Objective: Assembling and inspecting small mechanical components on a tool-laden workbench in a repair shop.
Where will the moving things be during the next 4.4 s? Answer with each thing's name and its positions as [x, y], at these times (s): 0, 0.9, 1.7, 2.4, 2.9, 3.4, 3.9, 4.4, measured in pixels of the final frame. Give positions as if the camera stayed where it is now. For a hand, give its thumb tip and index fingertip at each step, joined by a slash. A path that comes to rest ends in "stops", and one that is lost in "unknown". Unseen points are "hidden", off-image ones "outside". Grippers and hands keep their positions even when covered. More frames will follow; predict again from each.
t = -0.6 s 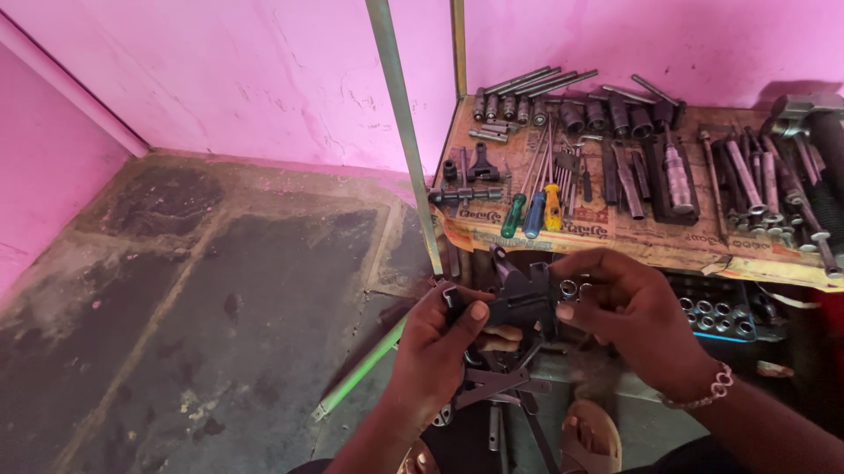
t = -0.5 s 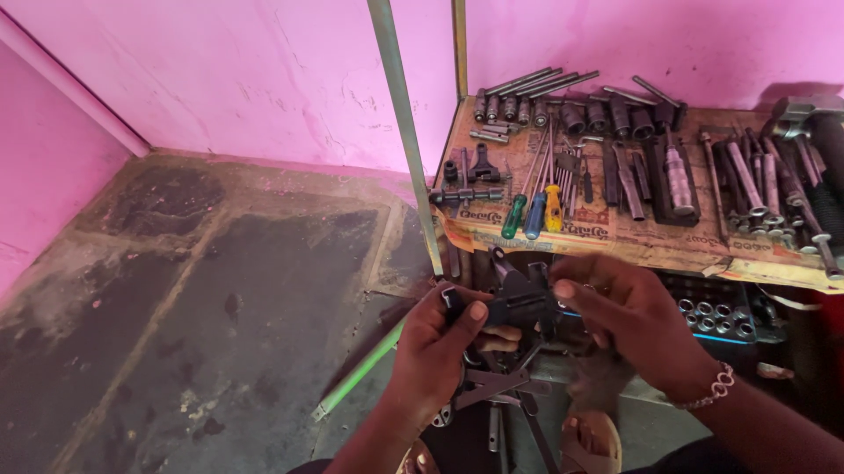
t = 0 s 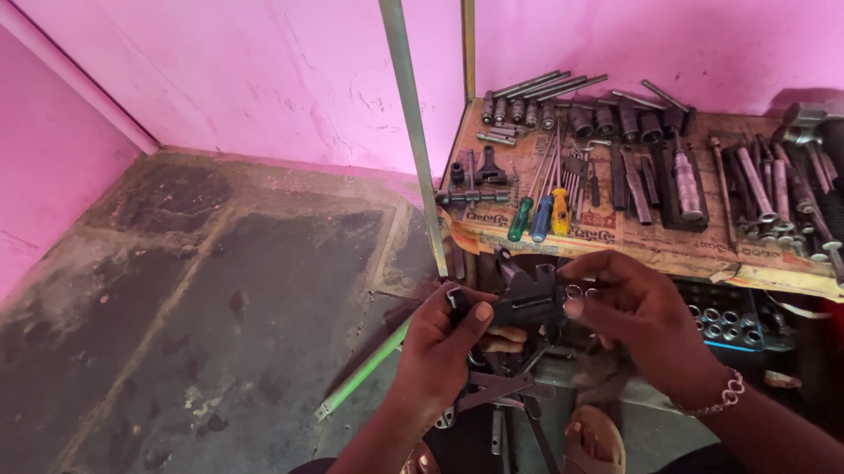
black plastic holder body: [530, 302] [531, 296] [543, 296] [530, 301] [523, 302] [523, 323] [525, 323] [532, 299]
small black T-shaped clamp piece: [460, 304] [458, 303] [469, 338] [489, 352] [478, 337] [476, 333] [475, 337] [493, 353]
left hand: [482, 306]/[491, 302] [481, 302]/[490, 300] [487, 297]/[487, 315] [507, 308]/[511, 325] [503, 311]/[506, 318] [508, 316]/[493, 317] [506, 319]/[494, 320] [482, 292]/[499, 310]
right hand: [574, 310]/[569, 283] [573, 296]/[562, 273] [566, 295]/[558, 297] [559, 303]/[550, 300] [558, 306]/[549, 295] [547, 327]/[550, 329] [552, 329]/[550, 327] [558, 315]/[551, 297]

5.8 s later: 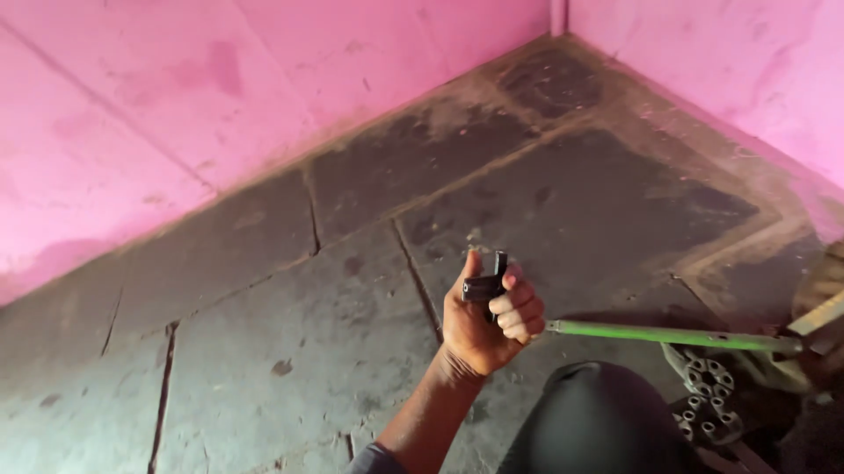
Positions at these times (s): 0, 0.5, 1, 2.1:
small black T-shaped clamp piece: [489, 283] [474, 312] hidden outside
left hand: [473, 253]/[507, 280] [441, 271]/[505, 293] [468, 363]/[464, 362] outside

